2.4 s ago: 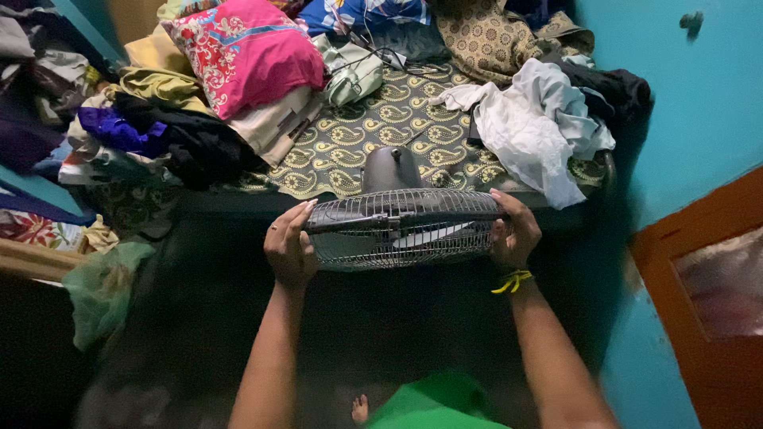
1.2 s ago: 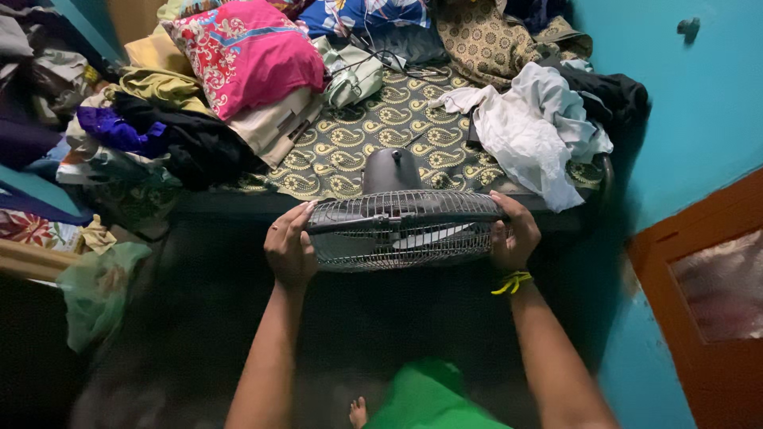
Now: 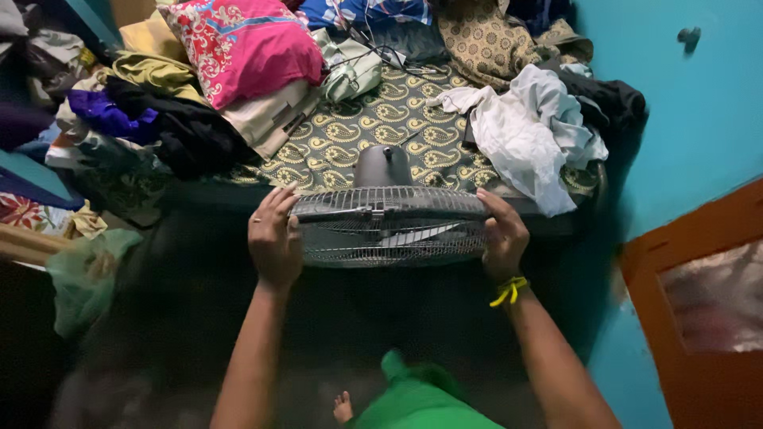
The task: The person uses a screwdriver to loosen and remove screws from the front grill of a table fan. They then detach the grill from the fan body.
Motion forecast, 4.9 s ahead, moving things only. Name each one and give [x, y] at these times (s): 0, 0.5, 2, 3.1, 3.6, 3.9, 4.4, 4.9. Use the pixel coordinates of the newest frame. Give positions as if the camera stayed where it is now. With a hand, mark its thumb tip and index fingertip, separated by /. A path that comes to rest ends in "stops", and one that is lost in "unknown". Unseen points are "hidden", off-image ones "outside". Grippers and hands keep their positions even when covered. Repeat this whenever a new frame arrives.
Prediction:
long green-handled screwdriver: hidden [392, 148] [392, 148] [392, 148] [400, 144] [406, 128] [391, 90] [442, 96]
small yellow-handled screwdriver: hidden hidden [386, 175] [386, 175] [393, 169] [394, 166] [395, 159] [397, 146]
left hand: [293, 211]/[295, 195] [387, 203]/[375, 172] [388, 177]/[375, 141] [402, 178]/[374, 156] [404, 165]/[386, 167] [422, 141]/[407, 144] [400, 120]/[382, 116] [427, 152]/[405, 139]
right hand: [490, 222]/[480, 195] [475, 187]/[467, 167] [443, 169]/[442, 126] [414, 168]/[399, 156] [401, 162]/[392, 157] [394, 160]/[387, 161] [402, 98]/[389, 96] [422, 128]/[408, 116]

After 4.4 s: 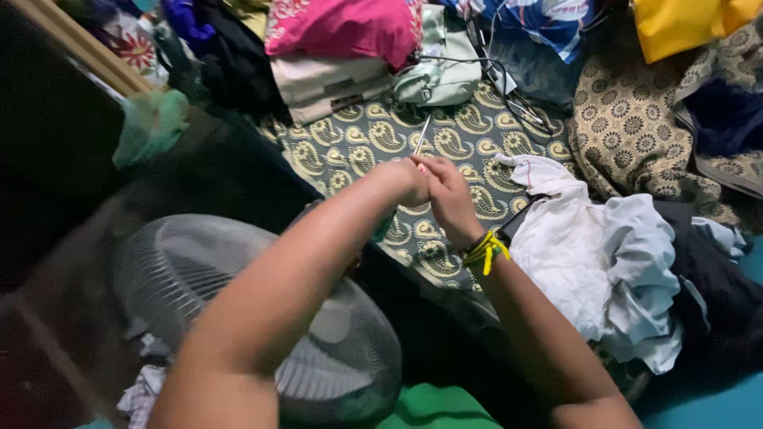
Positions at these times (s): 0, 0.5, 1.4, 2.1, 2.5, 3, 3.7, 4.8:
long green-handled screwdriver: [416, 153] [326, 242] [137, 427] [83, 383] [85, 385] [64, 407] [97, 397] [115, 412]
small yellow-handled screwdriver: [393, 228] [347, 235] [309, 339] [355, 393] [327, 384] [343, 376] [343, 406] [345, 417]
left hand: [425, 186]/[412, 171] [349, 275]/[342, 239] [200, 373]/[239, 348] [167, 350]/[193, 304] [179, 349]/[206, 322] [179, 354]/[217, 336] [216, 367]/[239, 348] [228, 389]/[251, 356]
right hand: [422, 168]/[409, 158] [351, 243]/[347, 216] [306, 402]/[275, 351] outside/[325, 399] outside/[306, 423] outside/[325, 405] outside/[305, 428] outside

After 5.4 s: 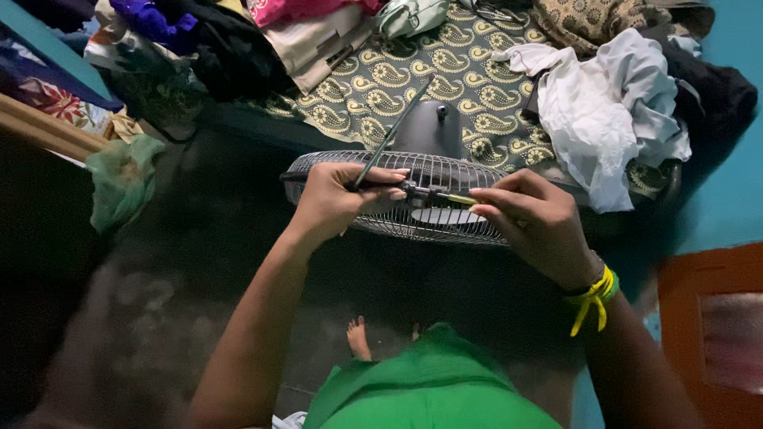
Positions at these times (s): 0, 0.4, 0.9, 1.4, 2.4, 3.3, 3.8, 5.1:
long green-handled screwdriver: [377, 156] [379, 156] [379, 163] [383, 164] stops
small yellow-handled screwdriver: [479, 204] [482, 203] [492, 205] [495, 204] [486, 211] [480, 204] [468, 205] [470, 203]
right hand: [477, 211]/[475, 191] [484, 200]/[476, 191] [484, 210]/[503, 200] [493, 212]/[498, 194] [469, 219]/[486, 199] [468, 216]/[483, 178] [476, 221]/[461, 205] [467, 218]/[469, 198]

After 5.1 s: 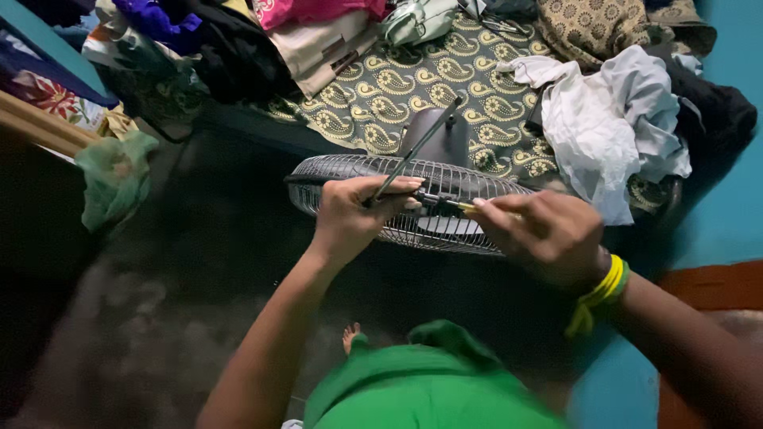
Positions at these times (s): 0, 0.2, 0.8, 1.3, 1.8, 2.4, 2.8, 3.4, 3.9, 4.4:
long green-handled screwdriver: [397, 172] [406, 183] [415, 183] [417, 185] [420, 183] [418, 183] [415, 178] [416, 182] [392, 165] [397, 169]
small yellow-handled screwdriver: [479, 210] [476, 215] [483, 215] [494, 205] [490, 207] [493, 207] [482, 203] [481, 204] [487, 212] [494, 214]
right hand: [476, 225]/[480, 206] [481, 227]/[474, 210] [480, 224]/[473, 214] [489, 213]/[496, 199] [480, 218]/[479, 197] [476, 219]/[485, 197] [472, 217]/[472, 200] [485, 212]/[487, 181] [481, 223]/[489, 208] [483, 229]/[506, 212]

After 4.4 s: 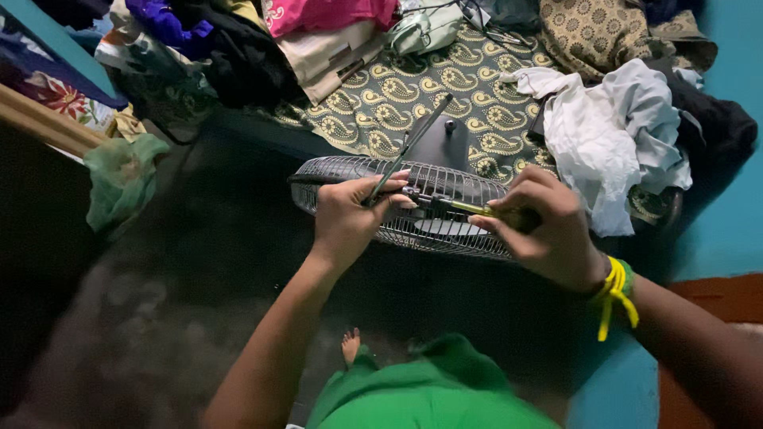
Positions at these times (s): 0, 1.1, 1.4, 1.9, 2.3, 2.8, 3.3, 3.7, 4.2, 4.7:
long green-handled screwdriver: [395, 164] [352, 166] [524, 104] [540, 108] [554, 100] stops
small yellow-handled screwdriver: [489, 212] [581, 163] [637, 65] [584, 163] [537, 170] [546, 199] [550, 198] [547, 196] [542, 201] [541, 188]
left hand: [407, 198]/[405, 180] [349, 163]/[364, 141] [476, 124]/[498, 106] [362, 188]/[370, 173] [368, 196]/[370, 179] [453, 193]/[463, 148] [462, 193]/[467, 151] [459, 194]/[466, 153] [466, 196]/[468, 154] [468, 191]/[470, 149]
right hand: [478, 227]/[500, 210] [570, 170]/[575, 158] [587, 76]/[568, 86] [572, 152]/[565, 150] [534, 154]/[535, 148] [551, 214]/[549, 188] [551, 211]/[552, 193] [559, 210]/[549, 188] [534, 207]/[542, 189] [540, 184]/[539, 182]

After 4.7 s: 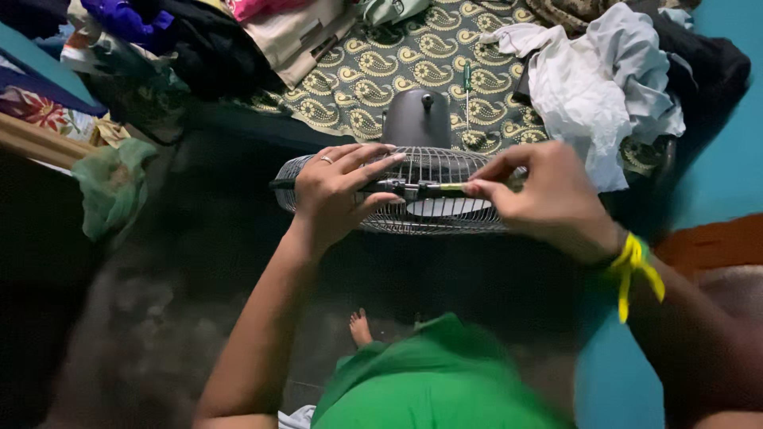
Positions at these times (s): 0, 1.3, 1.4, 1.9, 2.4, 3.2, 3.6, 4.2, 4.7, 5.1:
small yellow-handled screwdriver: [477, 187] [480, 198] [481, 197] [481, 201] [479, 206] [486, 202] [482, 210] [483, 202] [490, 204] [489, 198]
left hand: [403, 200]/[398, 155] [400, 212]/[408, 169] [401, 212]/[409, 169] [405, 210]/[410, 168] [408, 209]/[413, 171] stops
right hand: [474, 184]/[475, 181] [483, 208]/[478, 196] [482, 208]/[475, 193] [475, 208]/[475, 185] [507, 195]/[481, 193] [490, 209]/[503, 183] [488, 232]/[482, 209] [488, 210]/[479, 193] [490, 201]/[477, 199] [479, 211]/[506, 177]

